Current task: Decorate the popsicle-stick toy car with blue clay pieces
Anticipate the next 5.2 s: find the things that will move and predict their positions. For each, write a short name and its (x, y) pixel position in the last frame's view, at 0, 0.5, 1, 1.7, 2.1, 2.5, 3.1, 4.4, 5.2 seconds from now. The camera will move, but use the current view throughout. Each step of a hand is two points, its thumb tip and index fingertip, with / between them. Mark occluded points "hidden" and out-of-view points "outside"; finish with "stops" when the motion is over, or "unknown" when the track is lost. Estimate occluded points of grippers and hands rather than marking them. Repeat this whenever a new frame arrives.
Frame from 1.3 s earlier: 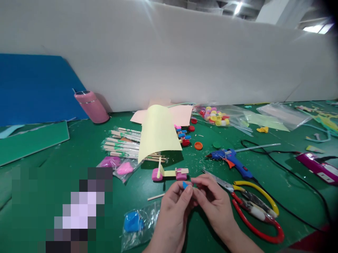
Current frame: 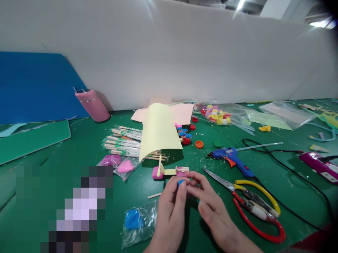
small blue clay piece: (182, 183) (181, 183) (177, 183) (188, 190) (187, 190) (191, 193) (186, 198) hidden (196, 208)
left hand: (188, 184)/(192, 179) (185, 183)/(191, 180) (187, 184)/(192, 177) (189, 189)/(197, 185) (188, 184)/(199, 190) (192, 188)/(204, 193) (189, 183)/(195, 183) (181, 185)/(185, 195) (200, 196)/(200, 188)
right hand: (200, 203)/(182, 187) (201, 200)/(183, 182) (210, 178)/(189, 184) (195, 191)/(190, 171) (195, 200)/(191, 171) (194, 204)/(189, 171) (204, 201)/(199, 200) (196, 189)/(190, 189) (186, 222)/(186, 191)

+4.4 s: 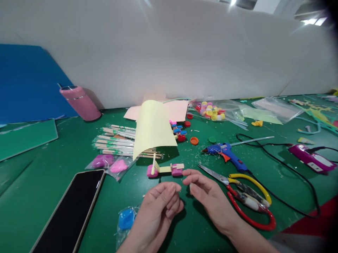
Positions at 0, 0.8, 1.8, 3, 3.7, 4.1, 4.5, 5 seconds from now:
small blue clay piece: hidden (189, 204) hidden hidden hidden hidden hidden (188, 194)
pale yellow paper sheet: (154, 127) (154, 127) (154, 127) (154, 127) (154, 127) (142, 115) (108, 116) (111, 127)
left hand: (175, 183)/(180, 192) (194, 193)/(194, 185) (192, 180)/(202, 163) (174, 170)/(193, 160) (191, 177)/(195, 179) (194, 183)/(197, 186) (196, 188)/(196, 190) (190, 182)/(195, 181)
right hand: (190, 185)/(185, 185) (179, 219)/(179, 188) unknown

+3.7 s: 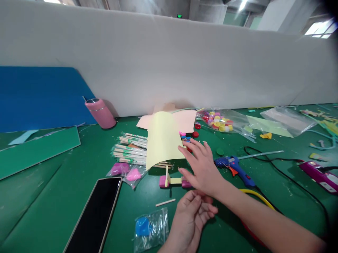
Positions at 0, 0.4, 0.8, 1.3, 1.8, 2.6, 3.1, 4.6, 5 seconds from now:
pale yellow paper sheet: (165, 138) (156, 127) (127, 128) (131, 140) (134, 140) stops
left hand: (203, 193)/(206, 194) (206, 198)/(208, 201) (208, 203)/(207, 205) (202, 196)/(206, 195) (194, 193)/(202, 182) (195, 190)/(210, 182) (186, 186)/(193, 172) (183, 198)/(201, 184) (173, 196)/(186, 174)
right hand: (182, 168)/(178, 149) (162, 130)/(160, 126) (137, 149)/(133, 149) (135, 163)/(130, 147) (181, 217)/(179, 179) (165, 231)/(159, 198) (168, 237)/(168, 186) (171, 221)/(174, 174) (163, 242)/(161, 195)

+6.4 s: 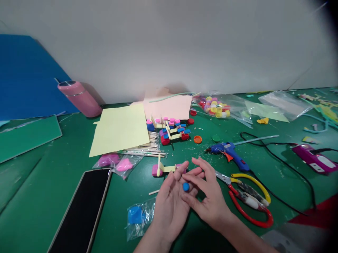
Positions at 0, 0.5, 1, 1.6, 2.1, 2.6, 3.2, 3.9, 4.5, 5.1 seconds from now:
small blue clay piece: (186, 186) (193, 181) (193, 181) (192, 181) (190, 183) (191, 182) (192, 180) (196, 186) (198, 194) (197, 189)
left hand: (173, 171)/(189, 162) (192, 180)/(195, 179) (195, 182)/(196, 180) (197, 183)/(200, 182) (197, 184)/(200, 186) (197, 183)/(200, 187) (190, 177)/(193, 181) (194, 181)/(196, 186) (201, 188)/(202, 192) (204, 191)/(205, 195)
right hand: (185, 195)/(184, 177) (193, 184)/(188, 177) (195, 183)/(188, 176) (197, 183)/(189, 177) (195, 185)/(188, 180) (195, 184)/(189, 179) (196, 188)/(190, 170) (197, 193)/(188, 178) (195, 200)/(189, 185) (196, 198)/(191, 188)

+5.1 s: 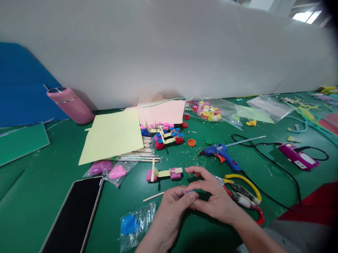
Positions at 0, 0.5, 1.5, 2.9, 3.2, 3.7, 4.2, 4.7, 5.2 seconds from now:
small blue clay piece: (191, 193) (195, 194) (191, 190) (189, 186) (187, 186) (188, 187) (185, 188) (189, 186) (189, 187)
left hand: (197, 194)/(199, 198) (194, 191)/(197, 195) (190, 186)/(194, 191) (186, 182)/(193, 189) (185, 182)/(192, 192) (186, 181)/(194, 191) (191, 188)/(193, 192) (186, 183)/(193, 189) (184, 186)/(189, 186)
right hand: (190, 202)/(185, 192) (191, 202)/(183, 191) (188, 194)/(181, 186) (190, 193)/(183, 179) (192, 189)/(185, 182) (188, 193)/(183, 184) (189, 193)/(182, 186) (189, 191)/(184, 183) (187, 194)/(182, 182)

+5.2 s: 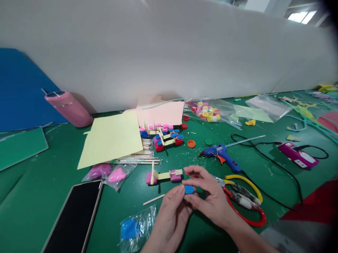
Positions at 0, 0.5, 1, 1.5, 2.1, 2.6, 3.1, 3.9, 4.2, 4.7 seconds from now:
left hand: (184, 188)/(189, 188) (185, 190)/(189, 191) (185, 189)/(188, 189) (188, 188)/(193, 198) (186, 186)/(192, 192) (185, 185)/(191, 190) (188, 188)/(193, 195) (194, 193)/(197, 199) (188, 189)/(192, 194) (187, 187)/(193, 192)
right hand: (187, 196)/(182, 184) (188, 198)/(183, 188) (188, 200)/(183, 183) (190, 193)/(183, 185) (191, 193)/(185, 184) (193, 191)/(186, 184) (189, 195)/(184, 185) (190, 194)/(185, 187) (190, 195)/(185, 180) (194, 192)/(188, 181)

